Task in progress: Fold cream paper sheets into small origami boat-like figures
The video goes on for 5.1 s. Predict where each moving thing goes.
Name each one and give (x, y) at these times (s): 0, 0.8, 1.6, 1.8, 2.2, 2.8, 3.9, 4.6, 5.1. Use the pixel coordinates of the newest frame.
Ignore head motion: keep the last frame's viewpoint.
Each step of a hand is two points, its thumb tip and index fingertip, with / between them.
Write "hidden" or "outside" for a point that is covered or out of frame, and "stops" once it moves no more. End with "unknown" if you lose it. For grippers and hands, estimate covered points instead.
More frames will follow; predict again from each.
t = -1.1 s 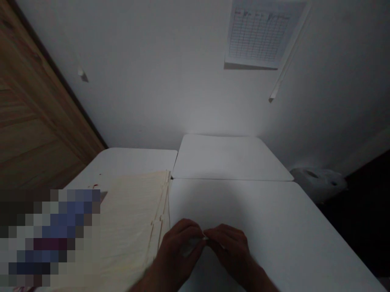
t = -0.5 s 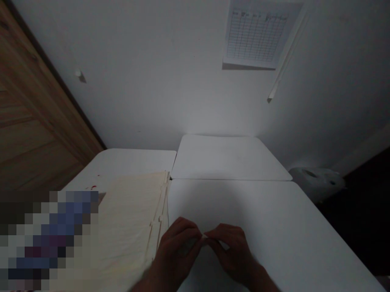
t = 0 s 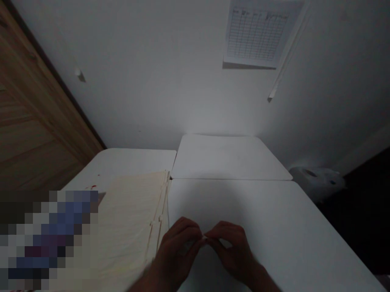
left hand: (203, 239)/(204, 244) (197, 232)/(197, 238) (189, 238)/(200, 233) (191, 234)/(201, 233) (189, 226)/(196, 223) (189, 231)/(196, 234) (185, 240)/(196, 232) (183, 253)/(200, 244) (171, 265)/(196, 248)
right hand: (207, 242)/(204, 242) (214, 228)/(212, 227) (213, 233)/(212, 221) (219, 233)/(212, 229) (220, 223)/(214, 219) (220, 226)/(213, 227) (222, 237)/(214, 232) (220, 251)/(209, 235) (211, 246)/(204, 241)

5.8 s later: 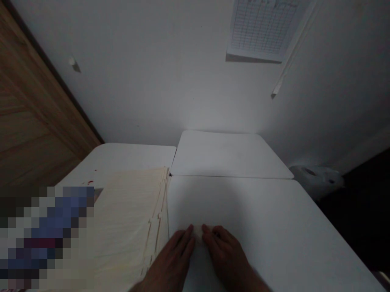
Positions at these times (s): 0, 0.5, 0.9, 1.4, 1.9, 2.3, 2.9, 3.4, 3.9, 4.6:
cream origami paper boat: (198, 234) (205, 235) (209, 235) (209, 232) (214, 234) (217, 235) (216, 227) (206, 228) (204, 228) (209, 226)
left hand: (175, 260)/(197, 238) (174, 262)/(195, 238) (176, 258)/(200, 235) (186, 258)/(212, 239) (192, 258)/(213, 236) (196, 259)/(216, 238) (204, 252)/(218, 229) (193, 267)/(200, 234) (187, 277)/(191, 245) (186, 240)/(192, 228)
right hand: (211, 244)/(201, 230) (227, 243)/(218, 228) (225, 239)/(218, 229) (219, 240)/(209, 230) (231, 250)/(218, 230) (244, 265)/(230, 245) (225, 233)/(216, 228) (226, 235)/(216, 227) (227, 235)/(218, 228) (234, 235)/(228, 226)

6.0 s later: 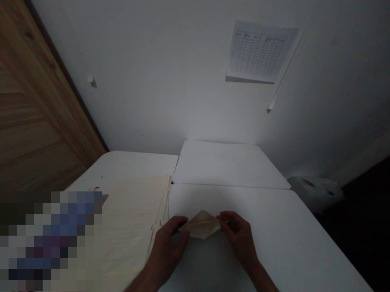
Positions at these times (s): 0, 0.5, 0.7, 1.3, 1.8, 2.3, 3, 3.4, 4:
cream origami paper boat: (202, 225) (201, 225) (200, 226) (198, 228) (199, 232) (205, 246) (202, 240) (201, 241) (201, 245)
left hand: (187, 230)/(189, 223) (185, 228)/(189, 224) (181, 230)/(186, 223) (181, 227)/(184, 224) (183, 230)/(190, 221) (187, 229)/(190, 219) (195, 231)/(197, 240) (199, 236)/(199, 240) (198, 234)/(196, 228)
right hand: (220, 221)/(220, 217) (220, 226)/(217, 220) (219, 224)/(217, 220) (217, 230)/(212, 224) (216, 235)/(210, 224) (210, 230)/(207, 227) (208, 226)/(205, 230) (207, 229)/(205, 234) (205, 231)/(204, 236)

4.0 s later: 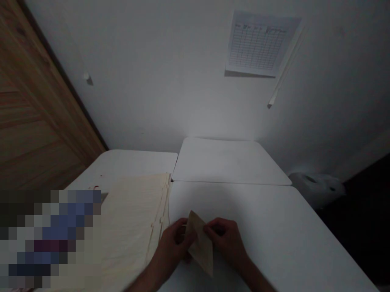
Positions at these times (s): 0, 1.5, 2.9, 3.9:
cream origami paper boat: (200, 242) (188, 225) (193, 256) (198, 236)
left hand: (198, 231)/(196, 225) (175, 213)/(174, 211) (192, 234)/(191, 240) (191, 225)/(193, 226)
right hand: (205, 228)/(204, 233) (204, 230)/(203, 225) (211, 224)/(207, 224) (208, 224)/(206, 233)

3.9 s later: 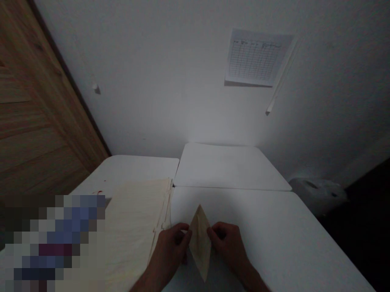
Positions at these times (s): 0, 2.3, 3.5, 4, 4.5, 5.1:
cream origami paper boat: (200, 242) (238, 192) stops
cream paper sheet: (129, 231) (129, 231) (129, 230) (145, 233) (190, 234) (204, 230)
left hand: (193, 230)/(194, 232) (142, 275)/(145, 246) (137, 261)/(142, 253) (167, 269)/(176, 260) (211, 287)/(211, 274) (176, 218)/(174, 215)
right hand: (209, 230)/(208, 239) (247, 188)/(246, 190) (218, 225)/(217, 229) (218, 221)/(216, 228) (217, 221)/(215, 223) (229, 215)/(228, 216)

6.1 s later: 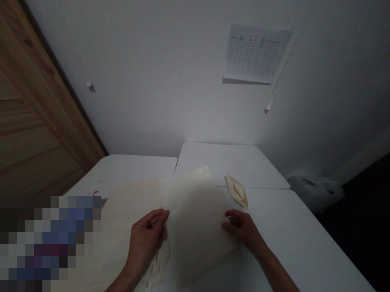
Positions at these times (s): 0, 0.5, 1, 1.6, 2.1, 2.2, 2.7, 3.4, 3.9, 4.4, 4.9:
cream paper sheet: (196, 223) (205, 233) (208, 234) (205, 240) (208, 242) (208, 242) (209, 243) (209, 249) stops
left hand: (171, 212)/(169, 215) (172, 213)/(171, 213) (176, 215)/(174, 221) (188, 229)/(186, 238) (197, 230)/(192, 241) (199, 231)/(194, 241) (199, 235)/(195, 247) (193, 231)/(193, 238) (193, 231)/(194, 241) stops
right hand: (223, 223)/(223, 218) (236, 232)/(233, 230) (243, 227)/(235, 217) (221, 221)/(221, 208) (217, 222)/(221, 207) (218, 222)/(221, 207) (219, 227)/(224, 201) (213, 234)/(217, 212) stops

